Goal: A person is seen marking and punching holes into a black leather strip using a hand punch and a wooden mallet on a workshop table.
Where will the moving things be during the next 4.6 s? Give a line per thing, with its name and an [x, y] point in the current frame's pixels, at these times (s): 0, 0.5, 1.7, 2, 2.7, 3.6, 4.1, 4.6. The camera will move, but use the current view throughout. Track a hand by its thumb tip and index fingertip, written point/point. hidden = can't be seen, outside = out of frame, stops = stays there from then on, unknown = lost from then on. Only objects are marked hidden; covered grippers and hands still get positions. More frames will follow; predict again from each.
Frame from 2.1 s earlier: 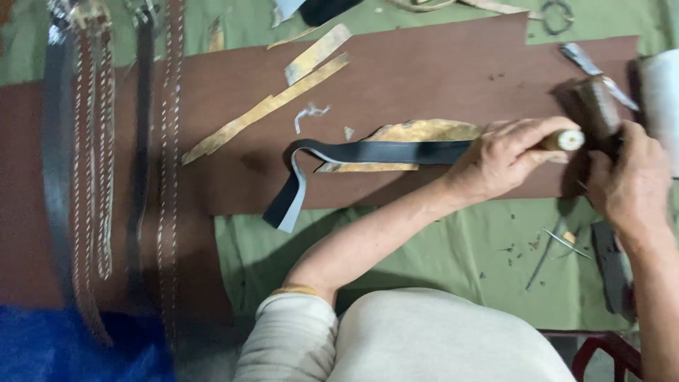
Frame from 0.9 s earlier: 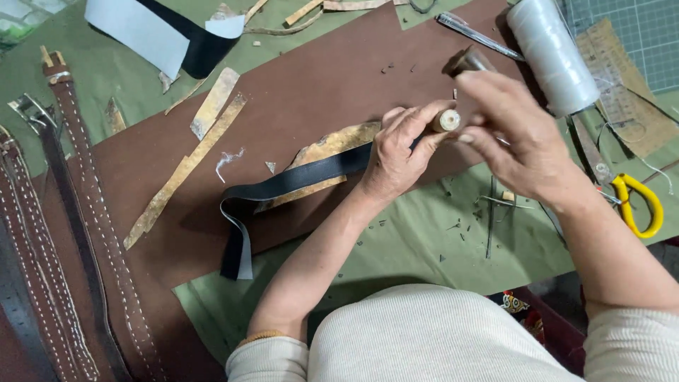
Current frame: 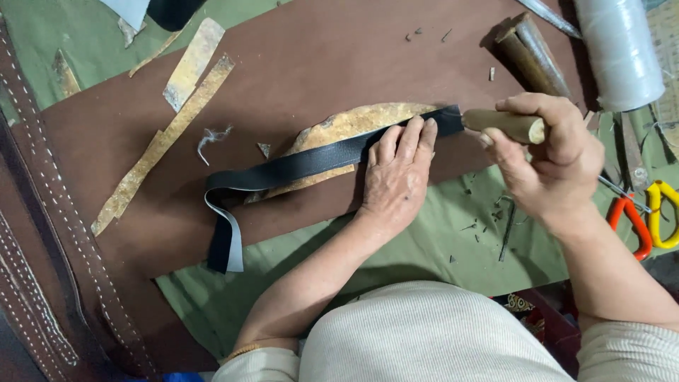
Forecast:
wooden-handled awl: [490, 123] [505, 149] [520, 114] [517, 113] [518, 109] [457, 109] [446, 112] [444, 113]
wooden mallet with flat metal shank: [542, 70] [542, 70] [542, 70] [542, 70] [542, 70] [542, 70] [544, 73] [497, 124]
left hand: [427, 152]/[429, 123] [425, 151]/[429, 123] [430, 148]/[429, 123] [427, 148]/[429, 123] [428, 146]/[430, 122] [429, 128]/[450, 92] [453, 125]/[453, 99] [452, 129]/[452, 108]
right hand: [491, 134]/[513, 108] [518, 177]/[508, 169] [546, 114]/[549, 106] [541, 115]/[543, 105] [539, 107]/[553, 100] [460, 133]/[483, 106] [542, 113]/[561, 67] [516, 156]/[545, 114]

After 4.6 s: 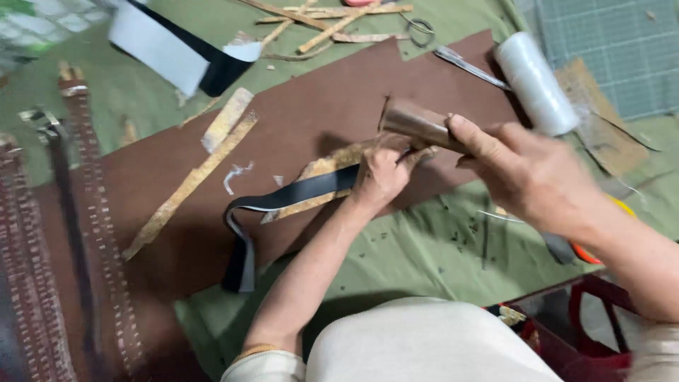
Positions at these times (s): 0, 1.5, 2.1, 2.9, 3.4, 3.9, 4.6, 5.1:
wooden-handled awl: [418, 143] [459, 142] [498, 132] [467, 144] [465, 144] [443, 137] [429, 140] [416, 140]
wooden mallet with flat metal shank: [440, 131] [428, 115] [428, 115] [428, 115] [428, 115] [428, 115] [454, 133] [466, 141]
left hand: [425, 154]/[423, 140] [413, 184]/[406, 158] [413, 184]/[406, 158] [413, 184]/[406, 158] [413, 184]/[406, 158] [414, 183]/[407, 157] [403, 156]/[416, 124] [421, 155]/[414, 132]
right hand: [469, 165]/[471, 125] [458, 136]/[484, 135] [509, 127]/[519, 121] [477, 136]/[484, 136] [476, 136]/[484, 135] [436, 145]/[449, 126] [412, 158]/[424, 134] [474, 161]/[481, 135]

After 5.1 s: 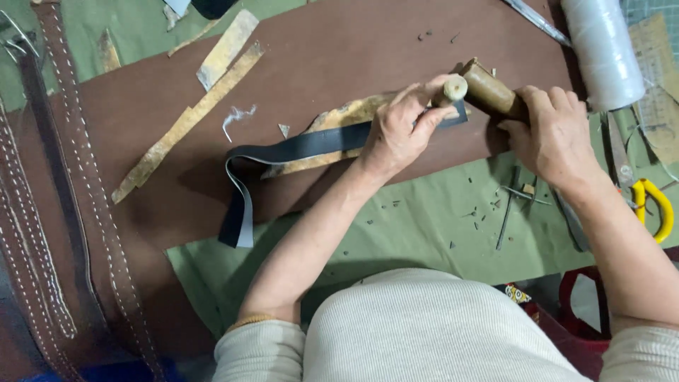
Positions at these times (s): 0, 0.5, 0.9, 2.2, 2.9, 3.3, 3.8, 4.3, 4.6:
wooden-handled awl: [449, 92] [456, 99] [463, 105] [507, 94] [503, 104] [501, 103] [473, 84] [444, 96] [437, 99]
wooden mallet with flat metal shank: [505, 100] [474, 91] [527, 76] [515, 66] [515, 66] [515, 66] [515, 66] [515, 66] [530, 85]
left hand: [451, 112]/[449, 82] [454, 117]/[447, 109] [458, 119]/[461, 89] [427, 141]/[426, 113] [428, 143]/[427, 113] [428, 142]/[426, 112] [428, 140]/[427, 113] [438, 108]/[443, 91] [453, 113]/[450, 82]
right hand: [508, 124]/[523, 94] [517, 127]/[503, 81] [534, 102]/[545, 66] [545, 74]/[554, 81] [542, 96]/[554, 94] [538, 96]/[549, 94] [472, 94]/[487, 69] [449, 112]/[461, 59] [526, 106]/[544, 78]

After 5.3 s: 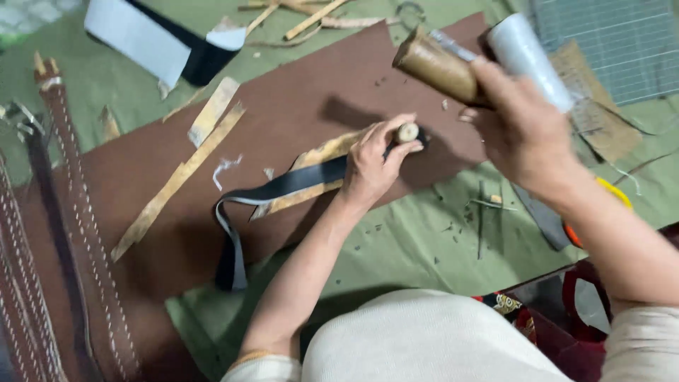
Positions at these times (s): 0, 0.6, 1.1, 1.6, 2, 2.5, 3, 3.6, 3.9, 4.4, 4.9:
wooden-handled awl: [405, 134] [391, 141] [405, 126] [421, 109] [418, 116] [482, 92] [451, 110] [449, 111] [448, 111] [404, 123] [399, 115]
wooden mallet with flat metal shank: [458, 81] [439, 82] [439, 82] [439, 82] [439, 82] [439, 82] [439, 82] [439, 82] [439, 82] [439, 82] [462, 96]
left hand: [417, 140]/[411, 118] [405, 135]/[399, 119] [388, 164]/[389, 157] [397, 165]/[400, 142] [397, 166]/[400, 140] [396, 162]/[398, 140] [399, 166]/[398, 143] [396, 165]/[398, 143] [395, 165]/[398, 142] [404, 146]/[387, 115] [411, 129]/[400, 113]
right hand: [466, 111]/[475, 67] [420, 141]/[393, 115] [421, 144]/[391, 117] [408, 117]/[413, 89] [416, 127]/[424, 104] [509, 83]/[516, 69] [475, 100]/[485, 87] [471, 100]/[482, 87] [468, 103]/[480, 88] [406, 139]/[397, 111] [470, 108]/[481, 92]

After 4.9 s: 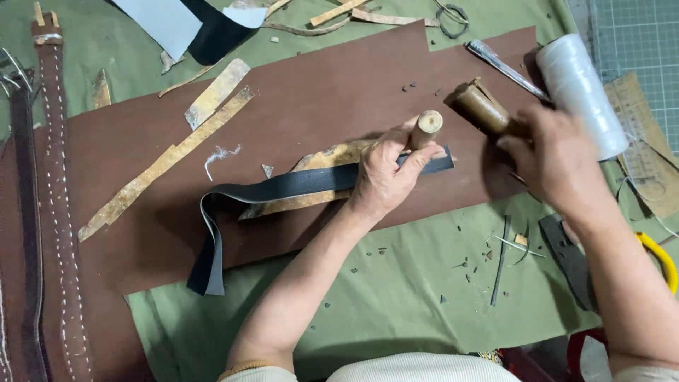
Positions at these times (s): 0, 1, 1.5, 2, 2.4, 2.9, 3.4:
wooden-handled awl: [424, 131] [432, 139] [441, 147] [471, 140] [505, 126] [476, 136] [473, 135]
wooden mallet with flat metal shank: [499, 120] [492, 118] [476, 106] stops
left hand: [436, 148]/[426, 128] [442, 156]/[433, 132] [409, 176]/[406, 149] [405, 189]/[404, 162] [399, 189]/[404, 161] [405, 188]/[405, 162] [406, 186]/[405, 160]
right hand: [505, 135]/[521, 119] [514, 144]/[511, 109] [433, 166]/[435, 135] [475, 140]/[491, 128] [536, 108]/[532, 124] [497, 122]/[500, 127] [497, 120]/[500, 127]

